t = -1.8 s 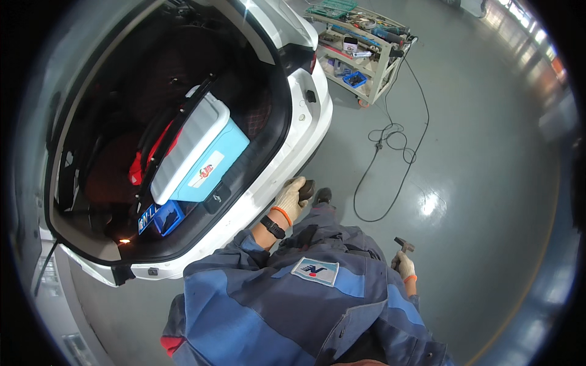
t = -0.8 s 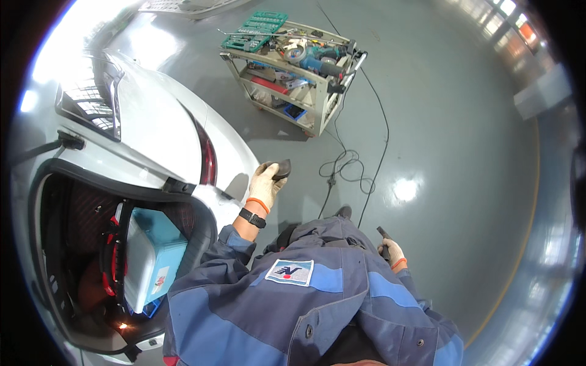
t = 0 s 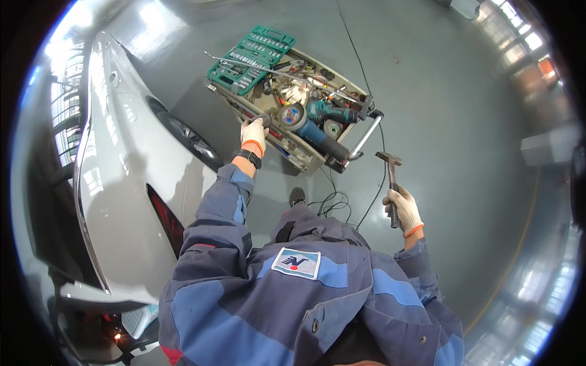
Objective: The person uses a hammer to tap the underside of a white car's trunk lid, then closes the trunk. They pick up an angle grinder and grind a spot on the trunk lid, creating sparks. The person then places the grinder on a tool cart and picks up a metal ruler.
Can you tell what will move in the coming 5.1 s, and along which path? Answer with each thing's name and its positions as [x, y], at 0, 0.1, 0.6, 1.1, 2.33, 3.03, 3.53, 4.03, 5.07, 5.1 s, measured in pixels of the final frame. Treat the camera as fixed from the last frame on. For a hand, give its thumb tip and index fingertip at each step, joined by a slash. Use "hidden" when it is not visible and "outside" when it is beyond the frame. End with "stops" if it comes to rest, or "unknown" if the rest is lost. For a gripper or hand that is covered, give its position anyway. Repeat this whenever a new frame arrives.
body hammer with black handle: [393, 184] [387, 167] [354, 101] hidden hidden hidden hidden hidden hidden hidden
left hand: [260, 117]/[255, 116] [264, 105]/[260, 105] [275, 115]/[263, 110] [313, 295]/[306, 303] [375, 328]/[376, 327] outside unknown
right hand: [391, 191]/[387, 189] [386, 174]/[382, 172] [353, 108]/[351, 108] [352, 96]/[349, 89] unknown

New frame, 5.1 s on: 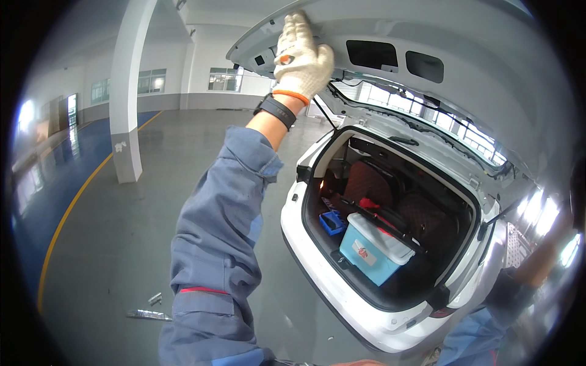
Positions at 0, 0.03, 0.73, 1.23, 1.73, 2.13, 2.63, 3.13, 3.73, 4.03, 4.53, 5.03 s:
white car trunk lid: [430, 82] [430, 83] [442, 86] [440, 94] [420, 142] [390, 204] [355, 265] [358, 270] [369, 267] [369, 256] stops
left hand: [327, 47]/[296, 12] [319, 47]/[290, 15] [377, 64]/[381, 3] [274, 19]/outside [299, 85]/[308, 79] [298, 140]/[303, 125] [279, 239]/[288, 216] [293, 270]/[296, 253] [261, 335]/[259, 327] outside [210, 350]/[209, 351] [211, 353]/[209, 349]
right hand: [568, 152]/[564, 151] [568, 151]/[565, 151] [570, 161]/[567, 158] [569, 174]/[566, 169] [542, 267]/[545, 248] [496, 332]/[503, 311] [461, 357]/[462, 347] [410, 351]/[423, 332] [400, 325]/[403, 310] [381, 341]/[391, 330] outside outside

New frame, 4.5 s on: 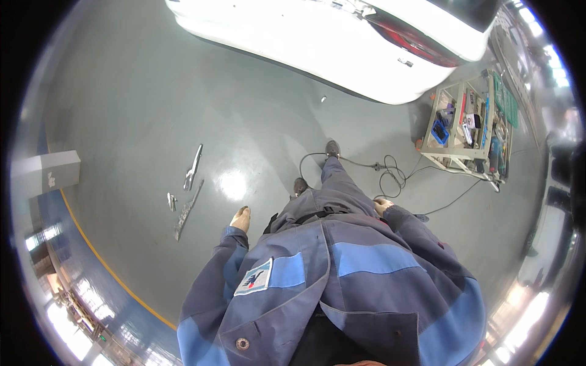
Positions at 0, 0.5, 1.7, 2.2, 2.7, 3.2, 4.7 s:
blue angle grinder: [495, 151] [495, 151] [495, 151] [495, 151] [495, 151] [496, 149] [517, 173]
thin cutting disc with blue label: hidden hidden hidden hidden [496, 136] [496, 136] [513, 123]
left hand: [246, 208]/[247, 207] [249, 208]/[246, 205] [313, 174]/[308, 167] [338, 156]/[328, 151] [356, 141]/[346, 139] [355, 164]/[345, 166] [505, 145]/[496, 133]
right hand: [371, 203]/[373, 201] [379, 214]/[381, 211] [419, 213]/[417, 213] [470, 187]/[475, 186] [494, 165]/[501, 170] [486, 152]/[492, 155] [507, 170]/[497, 158]

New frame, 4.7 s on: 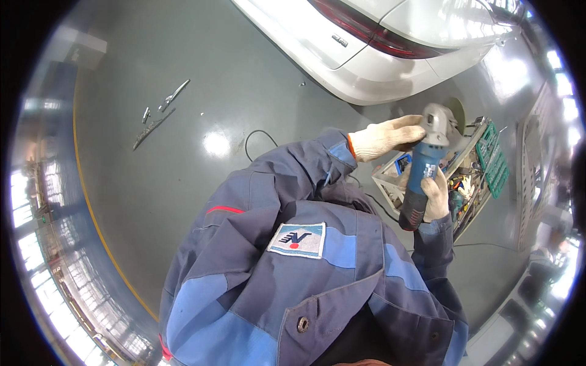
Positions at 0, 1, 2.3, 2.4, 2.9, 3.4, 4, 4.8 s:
blue angle grinder: [424, 169] [346, 165] [344, 166] [343, 168] [343, 165] [341, 166] [342, 164] [356, 121]
thin cutting disc with blue label: [455, 115] [398, 107] [382, 107] [379, 106] [381, 104] [381, 104] [395, 110] [455, 144]
left hand: [419, 127]/[421, 122] [353, 104]/[376, 116] [340, 102]/[372, 111] [338, 102]/[370, 113] [335, 99]/[367, 115] [333, 98]/[369, 115] [338, 96]/[377, 121] [374, 69]/[399, 106]
right hand: [423, 180]/[415, 162] [417, 65]/[399, 89] [467, 121]/[441, 126] [409, 102]/[403, 98] [391, 116]/[388, 92] [389, 120]/[390, 93] [410, 102]/[407, 87] [462, 158]/[454, 155]

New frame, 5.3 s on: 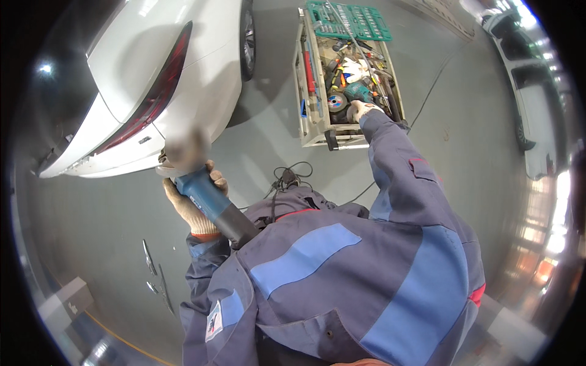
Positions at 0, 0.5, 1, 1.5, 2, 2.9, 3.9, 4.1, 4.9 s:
blue angle grinder: [204, 194] [226, 195] [236, 191] [231, 196] [230, 195] [232, 194] [239, 186] stops
flap sanding disc with green center: [353, 113] [364, 112] [197, 129] [173, 181] [178, 170] [167, 197] [177, 194] [178, 193] [175, 200]
small metal grinder lock nut: hidden hidden hidden hidden [209, 105] hidden [194, 169] [192, 169] [182, 171]
left hand: [164, 178]/[201, 155] [176, 183]/[215, 156] [183, 180]/[222, 154] [181, 186]/[216, 156] [180, 186]/[214, 157] [181, 188]/[212, 158] [191, 182]/[225, 155] [193, 181]/[226, 154] [190, 186]/[230, 159]
right hand: [355, 109]/[353, 105] [365, 107]/[366, 101] [217, 91]/[217, 85] [182, 138]/[187, 132] [183, 103]/[189, 116] [177, 147]/[152, 156] [199, 162]/[181, 169] [196, 164]/[179, 165] [188, 170]/[178, 161]

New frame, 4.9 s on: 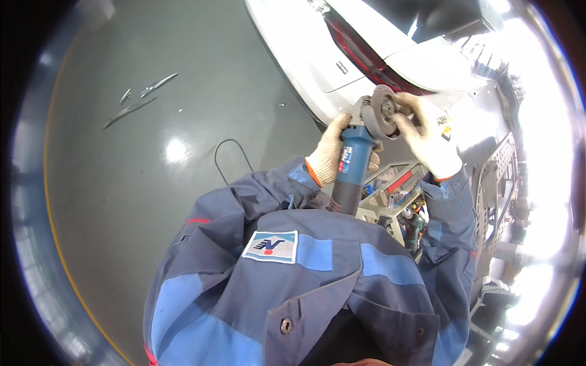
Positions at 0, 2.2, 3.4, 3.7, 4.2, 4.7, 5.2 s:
blue angle grinder: [354, 157] [369, 79] [321, 56] [305, 59] [298, 70] [300, 77] [298, 87]
flap sanding disc with green center: [385, 110] [407, 52] [368, 66] [352, 73] [340, 92] [337, 103] [335, 109]
small metal grinder lock nut: [388, 109] [407, 53] [369, 66] [353, 73] [341, 92] [339, 103] [337, 109]
left hand: [339, 110]/[375, 142] [355, 119]/[349, 89] outside outside outside outside outside/[376, 7]
right hand: [394, 115]/[396, 104] [395, 75]/[370, 51] [337, 51]/[338, 67] [319, 54]/[323, 72] [313, 71]/[307, 81] [313, 87]/[315, 91] [306, 102]/[312, 94]

